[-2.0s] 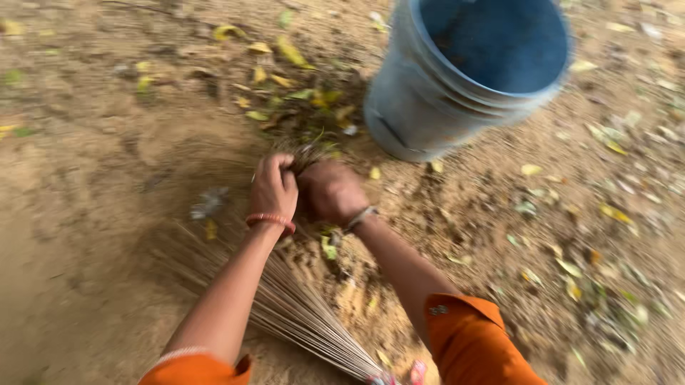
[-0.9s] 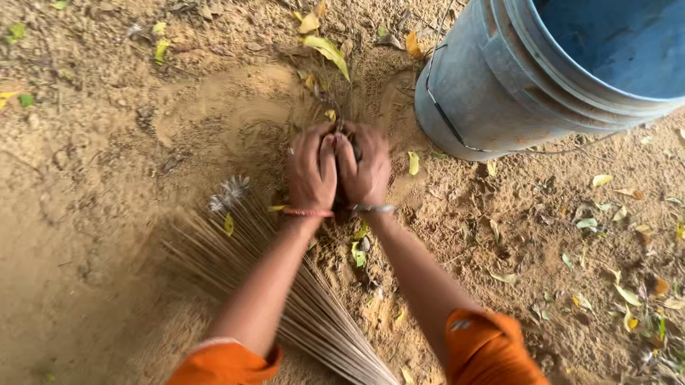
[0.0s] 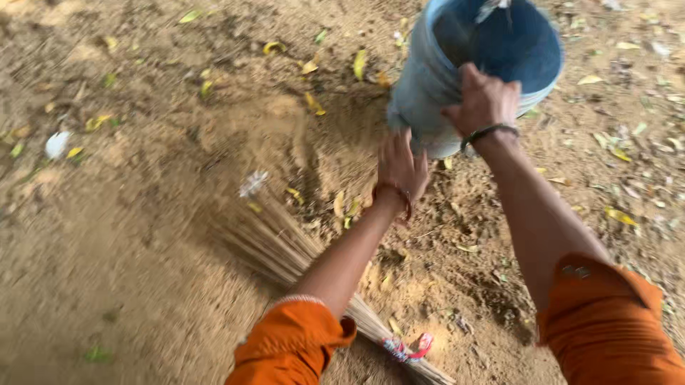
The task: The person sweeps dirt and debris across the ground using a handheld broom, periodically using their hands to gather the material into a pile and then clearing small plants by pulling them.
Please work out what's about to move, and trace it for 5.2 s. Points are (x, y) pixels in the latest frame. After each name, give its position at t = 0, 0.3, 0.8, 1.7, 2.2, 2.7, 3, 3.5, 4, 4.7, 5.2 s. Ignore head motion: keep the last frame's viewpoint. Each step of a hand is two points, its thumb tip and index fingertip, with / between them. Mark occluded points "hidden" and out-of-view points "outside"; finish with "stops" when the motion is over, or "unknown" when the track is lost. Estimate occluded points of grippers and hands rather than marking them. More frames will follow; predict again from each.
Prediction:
blue plastic bucket: (473, 71) (382, 76) (102, 108) (108, 126) (108, 126) (108, 126) (108, 126) (108, 126) (108, 126) (108, 126) hidden
straw hand broom: (321, 283) (321, 283) (319, 277) (400, 244) (380, 240) (374, 169) (391, 138) (438, 215) (381, 177) (414, 136) (476, 180)
handful of dry leaves and dirt: (294, 93) (232, 100) (103, 115) (103, 115) (103, 115) (103, 115) hidden hidden hidden hidden hidden
left hand: (425, 149)/(405, 125) (404, 273)/(393, 218) (361, 325)/(372, 286) (390, 271)/(386, 258) (383, 277)/(380, 281) (386, 244)/(376, 233) (420, 177)/(410, 184) (406, 247)/(387, 233) (341, 196)/(319, 198) (407, 171)/(391, 173) (441, 194)/(427, 191)
right hand: (441, 107)/(462, 78) (361, 114)/(370, 82) (154, 165)/(124, 130) (469, 267)/(473, 273) (440, 231)/(447, 228) (431, 191)/(433, 194) (422, 192)/(413, 195) (378, 303)/(376, 296) (399, 307)/(397, 302) (414, 284)/(411, 275) (410, 275)/(409, 273)

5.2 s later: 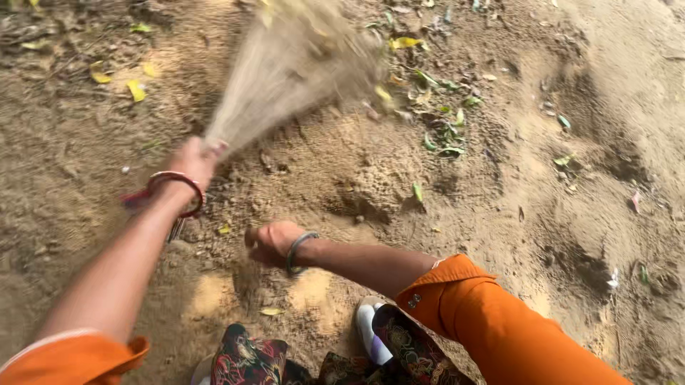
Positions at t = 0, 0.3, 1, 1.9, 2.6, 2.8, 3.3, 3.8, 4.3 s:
straw hand broom: (255, 107) (345, 155) (402, 159) (507, 126) (449, 91) (348, 73) (401, 58) (415, 71) (342, 44)
left hand: (225, 154)/(215, 157) (302, 177)/(290, 180) (358, 166)/(347, 175) (375, 141)/(373, 152) (305, 161)/(301, 170) (300, 163)/(297, 171) (303, 158)/(303, 159) (256, 136)/(235, 108) (245, 123)/(230, 124)
right hand: (255, 253)/(259, 247) (251, 248)/(257, 251) (276, 249)/(275, 243) (452, 174)/(456, 169) (406, 146)/(407, 132) (361, 135)/(362, 113) (385, 120)/(395, 109) (387, 135)/(389, 112) (324, 108)/(331, 96)

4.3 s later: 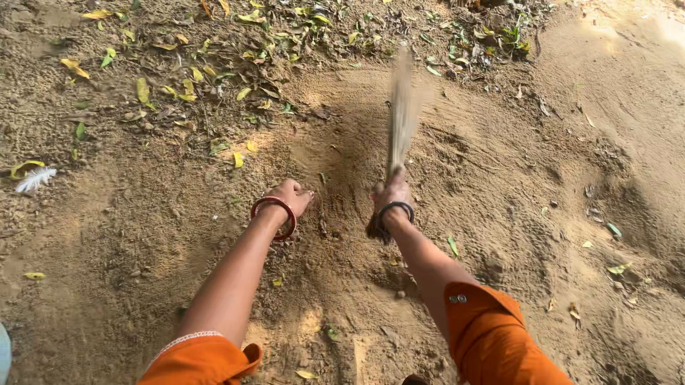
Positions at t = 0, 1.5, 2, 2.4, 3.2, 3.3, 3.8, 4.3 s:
straw hand broom: (399, 139) (182, 184) (235, 156) (229, 127) (325, 136) (290, 119) (533, 198) (512, 110)
left hand: (312, 193)/(299, 192) (155, 221)/(151, 224) (219, 187)/(215, 197) (228, 143)/(252, 165) (278, 172)/(273, 169) (284, 171)/(278, 165) (269, 184)/(261, 172) (298, 195)/(291, 174)
right hand: (377, 187)/(384, 178) (229, 291)/(231, 289) (239, 280)/(243, 280) (251, 209)/(249, 215) (344, 190)/(346, 174) (346, 168)/(339, 145) (473, 174)/(470, 184) (505, 141)/(494, 157)

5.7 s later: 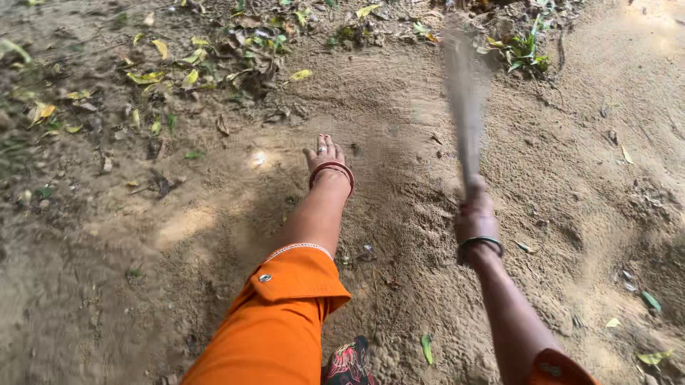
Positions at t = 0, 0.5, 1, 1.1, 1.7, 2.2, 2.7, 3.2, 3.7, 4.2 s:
straw hand broom: (469, 139) (346, 98) (337, 105) (330, 93) (401, 89) (544, 121) (455, 43) (477, 43) (576, 72) outside
left hand: (331, 187)/(335, 145) (371, 149)/(379, 99) (317, 144)/(325, 105) (317, 138)/(318, 100) (320, 114)/(325, 81) (342, 86)/(348, 58) (395, 60)/(415, 23) (409, 30)/(435, 19) (436, 26)/(452, 4) (445, 65)/(449, 37)
right hand: (461, 196)/(467, 201) (402, 179)/(405, 176) (379, 176)/(377, 152) (391, 163)/(382, 135) (407, 145)/(407, 129) (483, 140)/(494, 136) (476, 95)/(471, 71) (489, 82)/(481, 68) (540, 92)/(536, 108) (511, 57)/(514, 25)

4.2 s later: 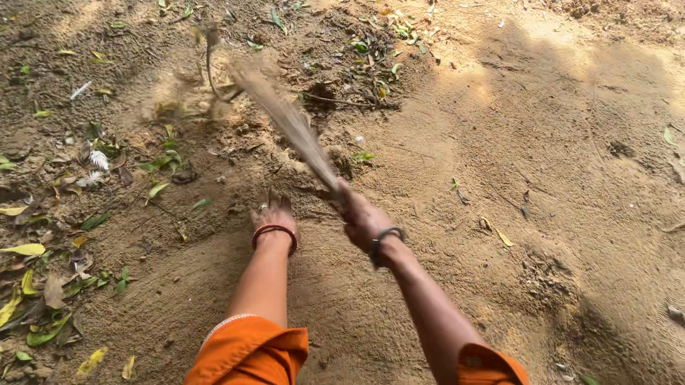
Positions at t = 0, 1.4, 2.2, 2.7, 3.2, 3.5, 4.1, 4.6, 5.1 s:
straw hand broom: (308, 152) (349, 95) (413, 122) (406, 75) (394, 62) (402, 74) (414, 87) (373, 71) (342, 88)
long curved dark stick: (342, 103) (342, 103) (342, 103) (342, 103) (342, 103) (265, 148) (116, 77) (123, 150) (123, 150)
left hand: (291, 232)/(282, 194) (303, 138)/(280, 112) (273, 172)/(271, 139) (294, 135)/(297, 106) (345, 107)/(349, 91) (351, 103)/(358, 92) (131, 76)/(119, 75) (315, 163)/(338, 159) (327, 171)/(349, 167)
right hand: (354, 219)/(342, 181) (376, 174)/(366, 143) (384, 162)/(391, 152) (380, 131)/(393, 101) (388, 123)/(400, 88) (387, 130)/(409, 97) (398, 137)/(417, 109) (380, 107)/(381, 122) (360, 128)/(365, 124)

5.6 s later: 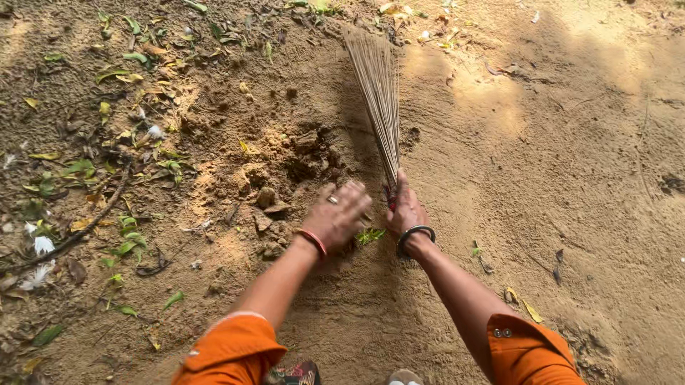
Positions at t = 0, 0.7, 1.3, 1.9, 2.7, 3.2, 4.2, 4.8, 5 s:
straw hand broom: (385, 128) (415, 137) (349, 138) (395, 143) (527, 147) (373, 93) (556, 62) (558, 21) (591, 86)
left hand: (349, 214)/(365, 191) (351, 184)/(350, 158) (283, 240)/(294, 211) (279, 183)/(267, 161) (229, 144)/(239, 113) (287, 151)/(301, 119) (266, 146)/(281, 135) (494, 35)/outside (493, 48)/(493, 8)
right hand: (391, 209)/(401, 164) (408, 186)/(414, 184) (371, 213)/(374, 173) (421, 208)/(412, 173) (488, 202)/(494, 182) (422, 162)/(416, 141) (509, 109)/(522, 91) (535, 87)/(557, 59) (541, 113)/(555, 115)

